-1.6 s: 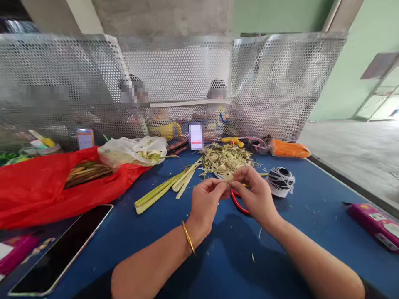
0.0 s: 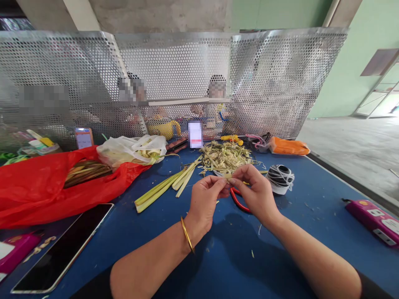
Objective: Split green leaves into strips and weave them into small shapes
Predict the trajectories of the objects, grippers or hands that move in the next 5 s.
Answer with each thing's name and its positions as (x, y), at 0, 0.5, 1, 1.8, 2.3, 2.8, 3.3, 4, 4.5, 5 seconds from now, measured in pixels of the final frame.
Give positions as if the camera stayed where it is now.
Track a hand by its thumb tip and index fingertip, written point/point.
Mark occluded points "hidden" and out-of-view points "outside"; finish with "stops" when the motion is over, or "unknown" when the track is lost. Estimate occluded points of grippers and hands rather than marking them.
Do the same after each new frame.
small folded leaf piece: (228, 179) (227, 179) (229, 178) (225, 178) (224, 177) (223, 178) (230, 183) (226, 180) (205, 196) (200, 195)
left hand: (228, 179)/(227, 183) (227, 179)/(226, 179) (230, 181)/(229, 181) (225, 174)/(226, 180) (225, 179)/(224, 177) (230, 185)/(224, 173) (231, 183)/(231, 184) (228, 183)/(224, 194) (207, 196)/(205, 209) (204, 196)/(205, 203)
right hand: (232, 179)/(235, 179) (232, 180)/(230, 183) (232, 179)/(235, 176) (228, 182)/(229, 185) (225, 181)/(225, 186) (227, 181)/(229, 186) (231, 177)/(231, 182) (232, 176)/(230, 180) (256, 201)/(256, 200) (244, 206)/(246, 210)

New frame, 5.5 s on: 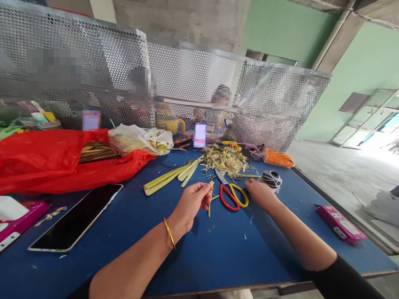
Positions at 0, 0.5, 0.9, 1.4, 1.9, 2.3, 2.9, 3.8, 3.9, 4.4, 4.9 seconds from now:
scissors with red and yellow handles: (229, 189) (229, 189) (229, 189) (229, 189) (229, 189) (229, 189) (229, 189) (229, 189) (229, 189) (229, 189) (248, 206)
small folded leaf piece: (211, 184) (211, 185) (212, 185) (215, 188) (216, 191) (217, 191) (220, 194) (229, 196) (229, 198) (222, 192) (219, 190)
left hand: (214, 184)/(211, 193) (214, 185)/(213, 194) (215, 187)/(213, 195) (216, 188)/(215, 197) (217, 191)/(215, 199) (219, 192)/(215, 201) (223, 194)/(220, 204) (228, 197)/(230, 200) (227, 198)/(229, 202) (221, 194)/(223, 197) (217, 191)/(219, 195)
right hand: (252, 189)/(247, 191) (249, 184)/(246, 186) (249, 189)/(248, 192) (248, 190)/(249, 193) (255, 186)/(251, 185) (253, 181)/(251, 185) (257, 186)/(248, 187) (256, 176)/(268, 169) (251, 175)/(263, 170) (247, 195)/(249, 193) (257, 220)/(247, 196)

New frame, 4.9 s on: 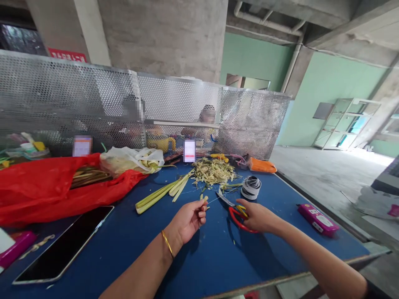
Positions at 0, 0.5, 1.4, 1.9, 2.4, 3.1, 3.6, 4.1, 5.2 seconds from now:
scissors with red and yellow handles: (236, 212) (263, 221) (248, 222) (250, 230) stops
small folded leaf piece: (206, 199) (206, 200) (210, 204) (213, 205) (215, 206) (215, 207) (219, 211) stops
left hand: (205, 201)/(206, 204) (206, 201)/(208, 205) (211, 204)/(210, 210) (215, 203)/(213, 212) (217, 205)/(214, 213) (218, 205)/(215, 214) (220, 210)/(218, 218) stops
right hand: (244, 224)/(235, 203) (263, 223)/(257, 221) (247, 226)/(243, 216) (228, 187)/(229, 183) (218, 171)/(219, 169) (210, 142)/(210, 138) (208, 191)/(205, 190) (199, 184)/(194, 183) (233, 187)/(234, 188)

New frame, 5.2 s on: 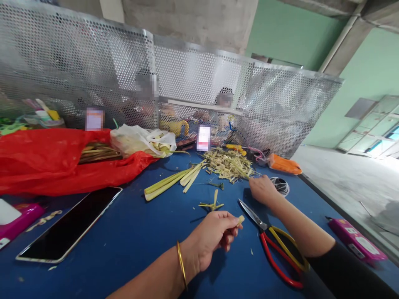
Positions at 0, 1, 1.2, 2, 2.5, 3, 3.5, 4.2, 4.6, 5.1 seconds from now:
cross-shaped woven leaf strips: (213, 206) (213, 206) (213, 206) (213, 206) (213, 206) (217, 200) (224, 201) (222, 205) stops
small folded leaf piece: (241, 219) (234, 210) (231, 210) (240, 236) (248, 223) (259, 195) (226, 198) (222, 203) stops
left hand: (243, 218)/(237, 228) (237, 212)/(232, 221) (234, 211)/(231, 220) (242, 217)/(238, 221) (214, 198)/(209, 200) (219, 200)/(217, 199) (221, 191)/(226, 201) (223, 208)/(226, 204) stops
right hand: (251, 186)/(251, 186) (231, 212)/(230, 217) (232, 209)/(231, 213) (241, 234)/(241, 231) (249, 220)/(252, 224) (262, 193)/(263, 198) (225, 192)/(227, 195) (223, 200)/(226, 204) stops

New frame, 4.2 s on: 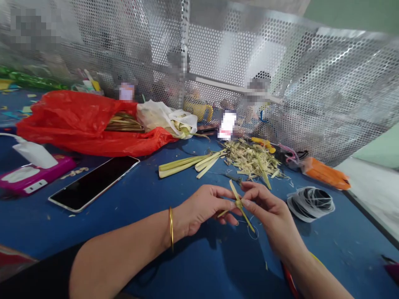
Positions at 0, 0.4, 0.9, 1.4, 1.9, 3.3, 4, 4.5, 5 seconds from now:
cross-shaped woven leaf strips: (239, 204) (239, 204) (239, 206) (236, 200) (235, 206) (248, 205) (242, 205) stops
small folded leaf piece: (239, 202) (239, 202) (239, 201) (239, 198) (242, 205) (252, 198) (249, 201) (239, 204) (241, 200)
left hand: (241, 207)/(245, 204) (241, 205)/(245, 203) (242, 206)/(245, 206) (241, 198)/(240, 203) (237, 209)/(240, 218) (249, 207)/(241, 201) (244, 205)/(237, 201) (244, 204)/(241, 201) (240, 203)/(239, 214)
right hand: (242, 199)/(245, 204) (242, 200)/(244, 205) (240, 200)/(246, 206) (246, 199)/(244, 196) (240, 205)/(241, 212) (245, 199)/(249, 205) (241, 201)/(244, 206) (245, 203)/(239, 213) (246, 204)/(240, 213)

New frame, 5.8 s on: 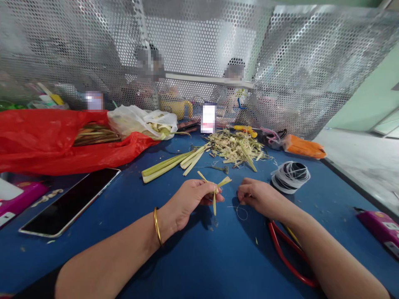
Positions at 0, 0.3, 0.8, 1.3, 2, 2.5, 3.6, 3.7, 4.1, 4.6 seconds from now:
cross-shaped woven leaf strips: (214, 189) (214, 188) (222, 202) (214, 188) (229, 206) (216, 186) (219, 190) (221, 193) (227, 197) (217, 189)
small folded leaf piece: (225, 181) (222, 179) (235, 194) (224, 182) (244, 211) (226, 183) (228, 192) (230, 194) (242, 201) (227, 189)
length of thin white thread: (239, 209) (236, 202) (237, 190) (235, 188) (235, 195) (221, 200) (220, 207) (220, 206) (220, 203) (221, 199)
left hand: (219, 186)/(222, 194) (219, 184)/(223, 191) (230, 198)/(233, 204) (220, 186)/(222, 192) (236, 209)/(235, 217) (220, 187)/(222, 194) (222, 193)/(225, 198) (225, 200)/(226, 209) (235, 200)/(227, 195) (220, 190)/(218, 190)
right hand: (247, 199)/(242, 204) (241, 186)/(242, 192) (239, 179)/(244, 185) (246, 184)/(246, 192) (238, 184)/(239, 191) (230, 206)/(224, 213) (232, 208)/(224, 218) (235, 201)/(227, 210) (227, 192)/(231, 199) (230, 201)/(223, 206)

